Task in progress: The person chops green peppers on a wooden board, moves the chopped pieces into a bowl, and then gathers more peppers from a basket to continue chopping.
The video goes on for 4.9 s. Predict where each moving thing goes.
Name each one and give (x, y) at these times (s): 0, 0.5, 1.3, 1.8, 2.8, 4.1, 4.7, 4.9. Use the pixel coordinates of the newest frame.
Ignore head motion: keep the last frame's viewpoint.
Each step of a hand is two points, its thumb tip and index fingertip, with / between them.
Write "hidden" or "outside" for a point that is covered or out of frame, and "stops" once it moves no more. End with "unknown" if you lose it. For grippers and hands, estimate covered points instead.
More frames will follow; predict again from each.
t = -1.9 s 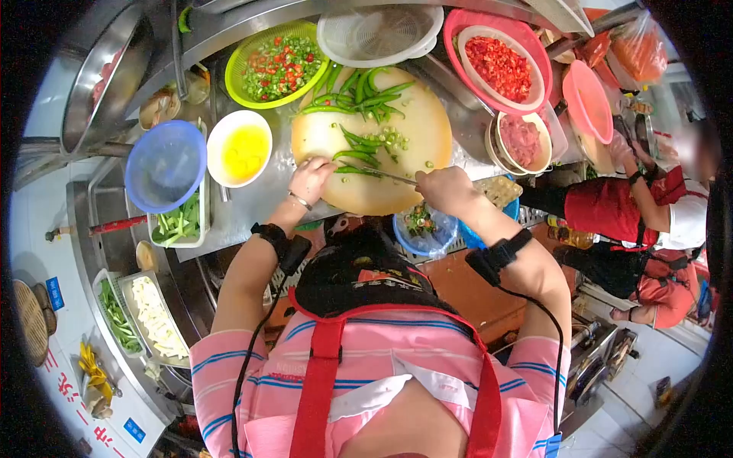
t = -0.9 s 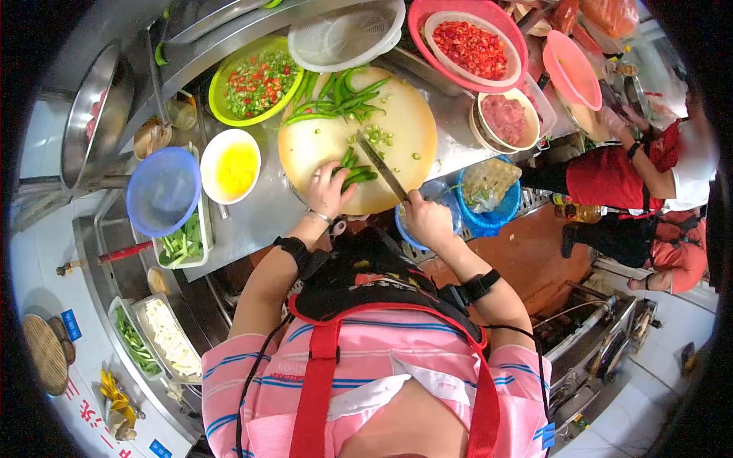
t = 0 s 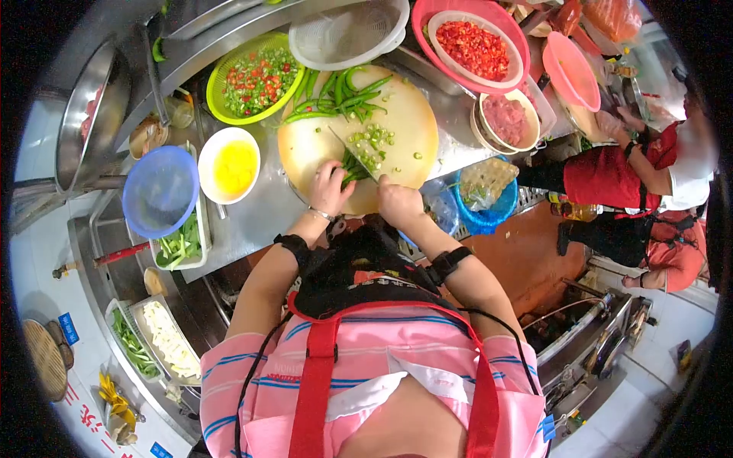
steel cleaver: (357, 158) (363, 159) (351, 157) (355, 160) (350, 163) (349, 166) (344, 170) (339, 174)
left hand: (352, 183)/(344, 174) (344, 182)/(339, 172) (340, 181)/(334, 175) (339, 178)/(333, 172) (335, 181)/(331, 176) (321, 189)/(319, 188) stops
right hand: (382, 189)/(391, 188) (386, 191)/(395, 188) (375, 186)/(383, 184) (378, 188)/(389, 184) (374, 189)/(384, 183) (372, 195)/(384, 188) (369, 196)/(380, 194) (368, 200)/(377, 194)

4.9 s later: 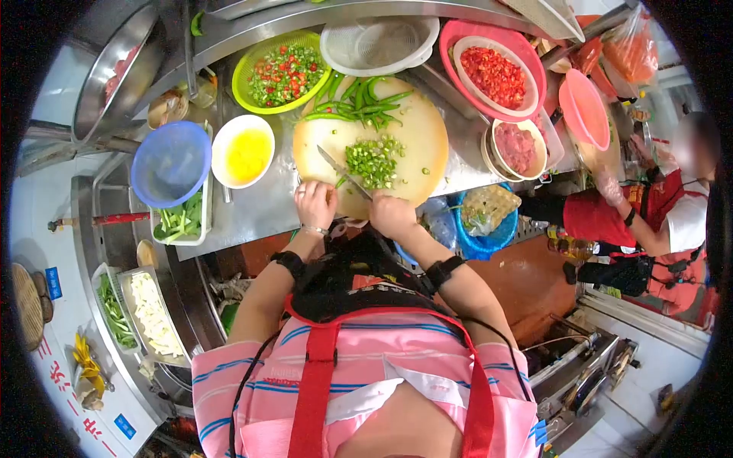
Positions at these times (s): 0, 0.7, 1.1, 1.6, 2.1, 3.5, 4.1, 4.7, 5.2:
steel cleaver: (348, 176) (352, 173) (410, 169) (416, 188) (369, 144) (402, 170) (406, 165) (406, 165) (401, 187)
bunch of green peppers: (369, 165) (373, 161) (384, 160) (384, 171) (354, 122) hidden hidden hidden hidden
bunch of green peppers: (334, 111) (334, 111) (334, 111) (334, 111) hidden (345, 132) (343, 141) (366, 180) (368, 183)
left hand: (333, 192)/(330, 190) (344, 199)/(337, 188) (392, 165)/(374, 136) (395, 181)/(385, 154) (365, 122)/(353, 103) (337, 161)/(333, 153) (321, 150)/(349, 142) (362, 194)/(370, 177) (373, 198)/(369, 181)
right hand: (373, 206)/(382, 202) (375, 204)/(385, 199) (427, 198)/(430, 197) (417, 214)/(416, 217) (368, 179)/(371, 183) (422, 207)/(426, 201) (420, 206)/(426, 201) (420, 202)/(426, 202) (417, 228)/(425, 224)

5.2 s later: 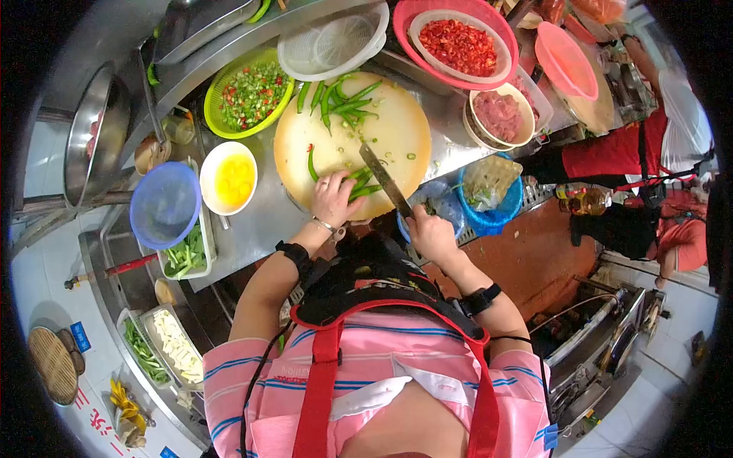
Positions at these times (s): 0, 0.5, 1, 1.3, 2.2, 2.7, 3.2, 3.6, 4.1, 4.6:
steel cleaver: (386, 181) (376, 178) (461, 166) (431, 171) (402, 178) (403, 179) (403, 178) (391, 195) (384, 189) (397, 197)
bunch of green peppers: (355, 183) (345, 175) (328, 172) (338, 168) (337, 168) (338, 171) (340, 170) (337, 171) stops
left hand: (361, 198)/(353, 181) (351, 188)/(345, 178) (408, 209)/(414, 199) (332, 169)/(335, 160) (344, 183)/(345, 172) (327, 135)/(331, 124) (354, 193)/(352, 179) (358, 194)/(358, 190) (352, 188)/(352, 187) (359, 193)/(359, 191)
right hand: (410, 220)/(417, 214) (402, 215)/(406, 209) (462, 208)/(468, 210) (447, 214)/(455, 211) (426, 216)/(431, 210) (422, 218)/(429, 211) (423, 215)/(431, 211) (423, 232)/(427, 226) (406, 223)/(414, 219) (420, 233)/(429, 226)

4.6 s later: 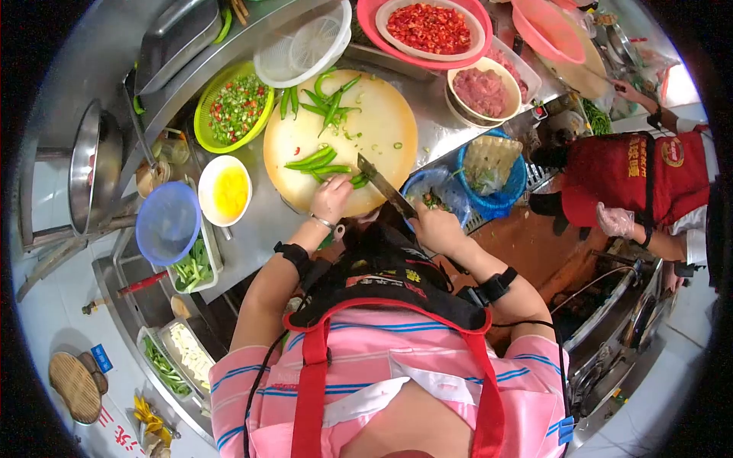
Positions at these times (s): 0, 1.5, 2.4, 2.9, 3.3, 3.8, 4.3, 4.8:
steel cleaver: (386, 188) (407, 186) (392, 195) (420, 184) (395, 189) (375, 189) (457, 171) (383, 180)
single green pepper: hidden (323, 107) (362, 188) (338, 196) (352, 183) (338, 177) (322, 191) (322, 191)
left hand: (349, 189)/(349, 187) (328, 126)/(334, 112) (351, 202)/(359, 194) (332, 201)/(333, 194) (351, 189)/(346, 183) (341, 186)/(338, 183) (416, 194)/(413, 183) (289, 161)/(285, 153)
right hand: (413, 221)/(422, 213) (436, 224)/(443, 217) (426, 229)/(429, 223) (446, 222)/(452, 217) (425, 225)/(432, 220) (406, 222)/(414, 216) (466, 215)/(475, 215) (417, 207)/(424, 202)

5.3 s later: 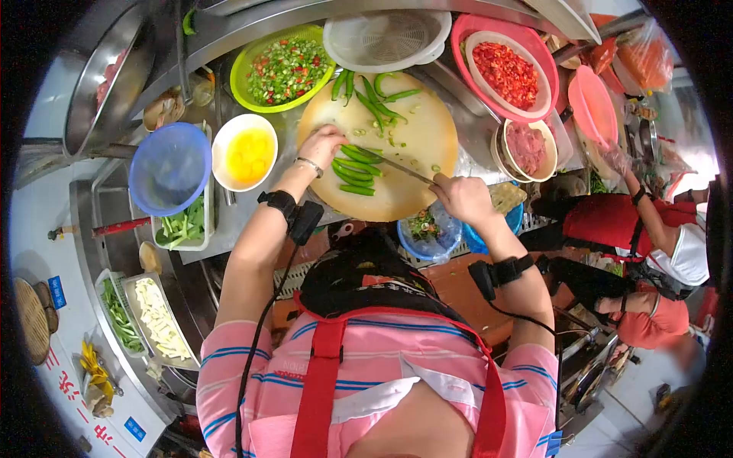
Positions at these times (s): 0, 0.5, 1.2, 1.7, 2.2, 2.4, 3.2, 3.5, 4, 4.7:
steel cleaver: (400, 167) (390, 170) (398, 152) (400, 156) (398, 173) (394, 173) (388, 184) (385, 182) (404, 190) (401, 196)
left hand: (337, 145)/(344, 141) (338, 146)/(346, 144) (334, 148)/(347, 143) (335, 146)/(346, 142) (340, 164)/(341, 161) (340, 162)/(342, 161) (330, 172)/(334, 168) (333, 169)/(337, 165) (331, 182)/(336, 176) (337, 182)/(338, 179)
right hand: (436, 188)/(445, 185) (423, 191)/(433, 183) (434, 170)/(441, 163) (440, 169)/(442, 163) (433, 193)/(440, 186) (432, 193)/(439, 185) (428, 204)/(436, 196) (425, 197)/(427, 190) (444, 210)/(451, 201) (441, 214)/(450, 205)

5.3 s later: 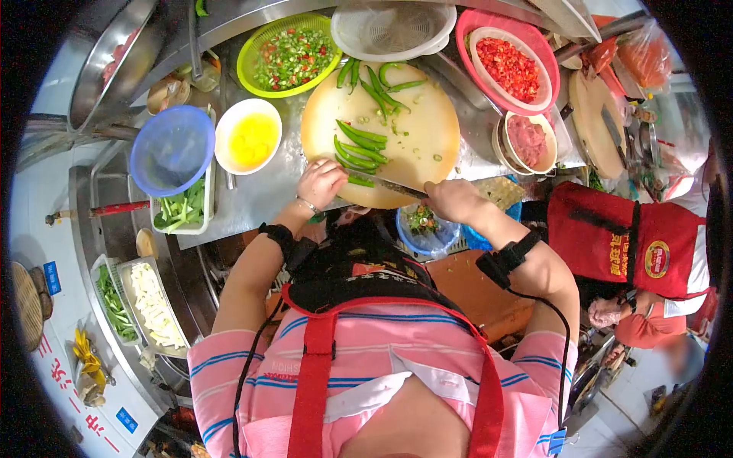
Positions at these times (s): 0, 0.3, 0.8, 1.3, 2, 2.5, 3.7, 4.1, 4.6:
steel cleaver: (392, 185) (389, 190) (419, 166) (401, 161) (406, 154) (387, 145) (377, 146) (381, 157) (371, 149)
bunch of green peppers: (360, 152) (360, 152) (371, 157) (376, 159) (376, 153) (376, 154) (369, 155) stops
single green pepper: (359, 181) (358, 180) (373, 174) (380, 173) hidden hidden hidden hidden hidden
left hand: (343, 181)/(342, 178) (343, 180)/(342, 178) (363, 176)/(376, 142) (371, 176)/(370, 156) (369, 170)/(369, 155) (367, 169)/(369, 154) (368, 167)/(363, 159) (364, 179)/(363, 169) (363, 175)/(360, 165)
right hand: (428, 201)/(436, 197) (424, 211)/(434, 202) (434, 205)/(441, 199) (415, 199)/(421, 196) (424, 197)/(429, 191) (406, 182)/(413, 180) (393, 181)/(403, 180) (398, 188)/(407, 189) (390, 183)/(401, 182)

